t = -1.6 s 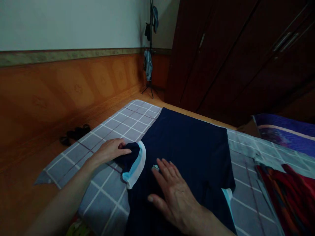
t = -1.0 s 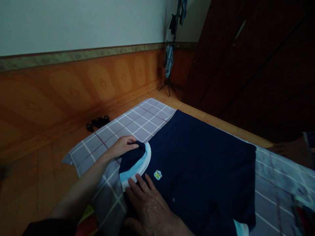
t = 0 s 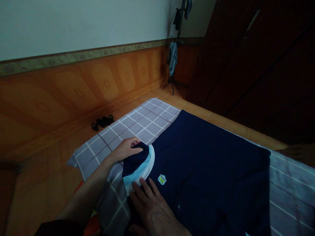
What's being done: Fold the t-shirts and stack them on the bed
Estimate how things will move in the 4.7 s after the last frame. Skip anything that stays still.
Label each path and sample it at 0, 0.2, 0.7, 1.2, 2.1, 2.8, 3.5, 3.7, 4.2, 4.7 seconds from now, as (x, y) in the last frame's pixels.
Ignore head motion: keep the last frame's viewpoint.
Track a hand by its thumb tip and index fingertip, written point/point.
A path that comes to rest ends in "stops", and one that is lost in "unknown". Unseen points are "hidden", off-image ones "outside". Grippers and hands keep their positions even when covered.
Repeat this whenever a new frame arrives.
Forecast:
navy blue t-shirt: (198, 180) (197, 180) (198, 181) (201, 186) (201, 187) (200, 185) (200, 181) (199, 180) (197, 177) (198, 175)
left hand: (142, 149)/(141, 147) (141, 152)/(138, 149) (136, 146)/(133, 147) (140, 149)/(138, 151) (126, 179)/(138, 172) (123, 178)/(130, 177) (158, 170)/(165, 155) (160, 176)/(168, 158) (161, 135)/(165, 135) (164, 135)/(164, 135)

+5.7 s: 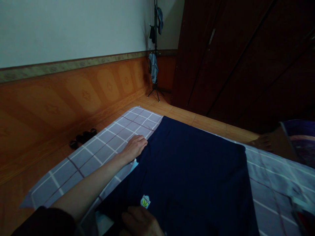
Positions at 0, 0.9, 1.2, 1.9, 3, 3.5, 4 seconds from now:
navy blue t-shirt: (182, 182) (180, 184) (179, 187) (181, 204) (172, 211) outside outside
left hand: (147, 144)/(148, 147) (108, 121)/(107, 121) (148, 148)/(150, 132) (134, 208)/(148, 184) (104, 220)/(113, 228) outside outside
right hand: (116, 228)/(123, 229) (116, 223)/(124, 226) (118, 218)/(125, 227) outside outside unknown

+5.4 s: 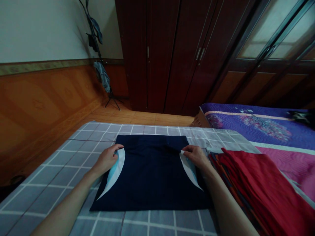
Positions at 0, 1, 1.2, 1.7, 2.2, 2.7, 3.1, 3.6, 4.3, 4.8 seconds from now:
left hand: (114, 156)/(124, 147) (139, 146)/(140, 139) (142, 146)/(143, 139) (139, 144)/(145, 142) (141, 148)/(143, 140) (139, 147)/(142, 144) (142, 148)/(145, 144) (144, 148)/(146, 142) (143, 151)/(145, 139) (142, 154)/(143, 141)
right hand: (185, 152)/(182, 152) (177, 151)/(175, 145) (176, 152)/(174, 145) (166, 157)/(163, 147) (166, 157)/(165, 147) (174, 152)/(172, 150) (171, 153)/(170, 147) (163, 156)/(164, 143) (162, 155)/(163, 141) (161, 155)/(166, 140)

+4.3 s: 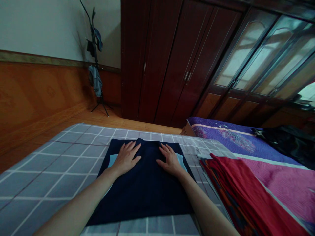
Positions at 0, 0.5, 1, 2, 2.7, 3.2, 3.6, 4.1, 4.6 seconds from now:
left hand: (139, 156)/(141, 144) (138, 158)/(139, 146) (140, 164)/(143, 150) (137, 196)/(140, 171) unknown
right hand: (157, 160)/(159, 146) (157, 160)/(162, 145) (151, 168)/(151, 153) unknown

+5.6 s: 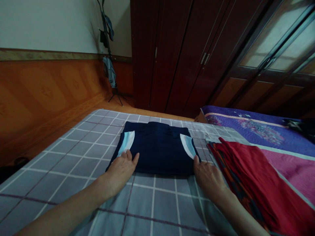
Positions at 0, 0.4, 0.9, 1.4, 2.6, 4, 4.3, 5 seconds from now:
navy blue t-shirt: (157, 148) (157, 149) (157, 150) (157, 150) (135, 146) (136, 146) (139, 151) (163, 162)
right hand: (203, 166)/(195, 158) (207, 168)/(200, 165) (200, 157)/(199, 143) (193, 156)/(192, 152) (117, 156)/(118, 145) (146, 170)/(142, 172) (161, 161)/(157, 166) (168, 182)/(163, 172)

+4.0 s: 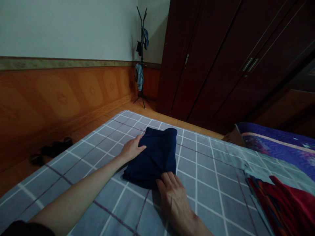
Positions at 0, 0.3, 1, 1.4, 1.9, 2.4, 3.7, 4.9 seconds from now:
navy blue t-shirt: (155, 157) (157, 164) (183, 186) (182, 182) (187, 187) (184, 188) (180, 190) (182, 192)
left hand: (146, 147)/(144, 136) (151, 156)/(147, 142) (153, 167)/(149, 166) (144, 162)/(143, 163) (172, 163)/(176, 161) (181, 172)/(178, 149) (196, 187)/(202, 169) (193, 180)/(197, 163)
right hand: (162, 188)/(157, 189) (181, 183)/(175, 188) (188, 215)/(182, 199) (182, 229)/(181, 196) outside/(176, 197) outside/(177, 197) (191, 195)/(194, 176) (192, 196)/(194, 174)

